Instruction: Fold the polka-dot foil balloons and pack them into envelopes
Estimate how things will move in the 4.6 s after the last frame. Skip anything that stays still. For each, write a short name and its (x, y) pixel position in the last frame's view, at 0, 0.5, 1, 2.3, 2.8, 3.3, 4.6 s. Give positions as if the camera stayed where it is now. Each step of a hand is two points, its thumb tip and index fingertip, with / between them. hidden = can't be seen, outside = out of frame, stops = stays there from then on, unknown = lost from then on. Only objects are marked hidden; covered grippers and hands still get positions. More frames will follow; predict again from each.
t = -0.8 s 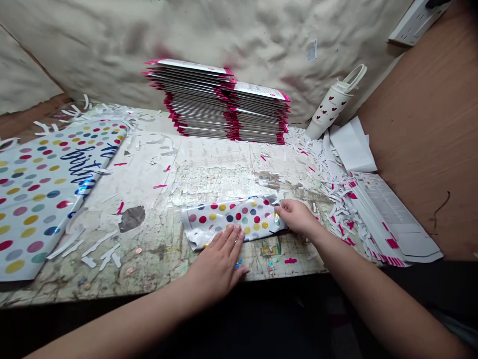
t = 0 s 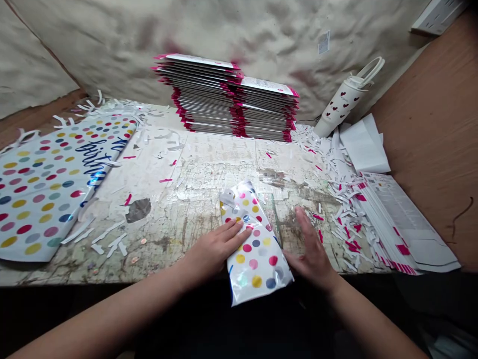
polka-dot foil balloon: (252, 244) (255, 222) (247, 211) hidden (251, 263) (299, 208) (277, 213)
white and pink printed envelope: (411, 223) (411, 223) (411, 223) (401, 197) (245, 213) (237, 238) (228, 244)
left hand: (237, 251)/(250, 232) (235, 244)/(237, 248) (240, 216)/(231, 224) unknown
right hand: (283, 250)/(294, 219) (269, 238)/(264, 239) (251, 217)/(249, 202) (410, 195)/(405, 189) (275, 285)/(255, 238) (306, 215)/(304, 208) (277, 207)/(278, 211)

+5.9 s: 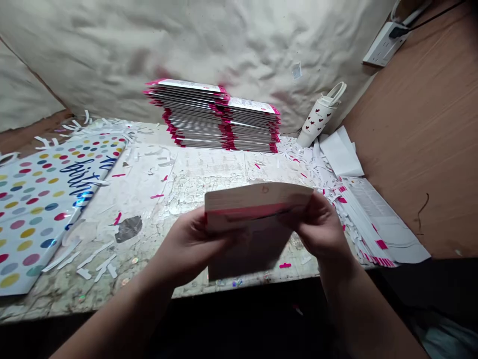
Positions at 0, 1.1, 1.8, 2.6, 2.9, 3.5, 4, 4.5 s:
white and pink printed envelope: (254, 227) (263, 272) (264, 193) (237, 247) (236, 241) (232, 239) (228, 232) (233, 248)
left hand: (242, 238)/(245, 220) (250, 238)/(244, 256) (213, 217)/(203, 187) (210, 296)/(227, 275) (224, 290)/(231, 279) (229, 287)/(237, 276) (234, 270)/(235, 269) (199, 323)/(208, 323)
right hand: (281, 218)/(283, 200) (257, 242)/(254, 249) (282, 221)/(274, 202) (266, 283)/(250, 271) (254, 290)/(246, 277) (253, 283)/(246, 284) (248, 267)/(245, 264) (263, 300)/(246, 292)

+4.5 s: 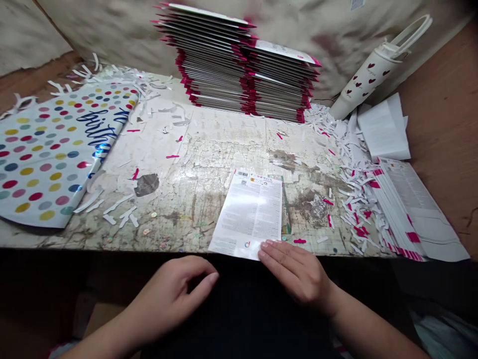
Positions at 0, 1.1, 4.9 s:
white and pink printed envelope: (249, 215) (242, 184) hidden
stack of polka-dot foil balloons: (60, 152) (60, 152) (16, 147)
left hand: (213, 277)/(221, 278) (230, 210)/(224, 190) outside
right hand: (276, 268)/(260, 258) (309, 243)/(312, 243) (275, 193)/(268, 188)

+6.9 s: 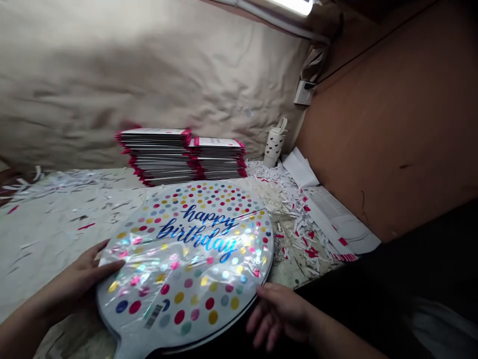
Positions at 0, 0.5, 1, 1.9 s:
stack of polka-dot foil balloons: (190, 254) (190, 241) stops
white tumbler with hearts: (274, 147) (274, 147) (272, 146) (305, 257)
right hand: (254, 291)/(250, 316) (277, 150)/(276, 152) (276, 118)/(276, 120) (356, 209)/(347, 210)

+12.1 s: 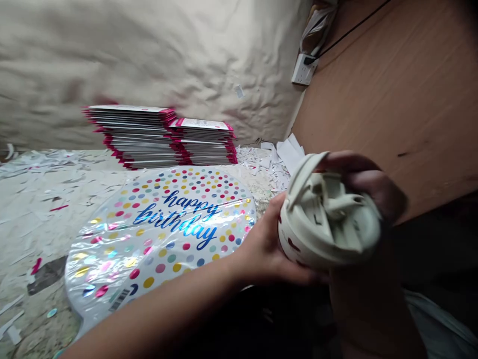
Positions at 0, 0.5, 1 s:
white tumbler with hearts: (321, 224) (306, 199) (308, 199)
left hand: (322, 292)/(295, 193) (311, 231)/(293, 183) (313, 230)/(297, 182)
right hand: (348, 173)/(330, 163) (328, 165)/(311, 170) (327, 162)/(312, 173)

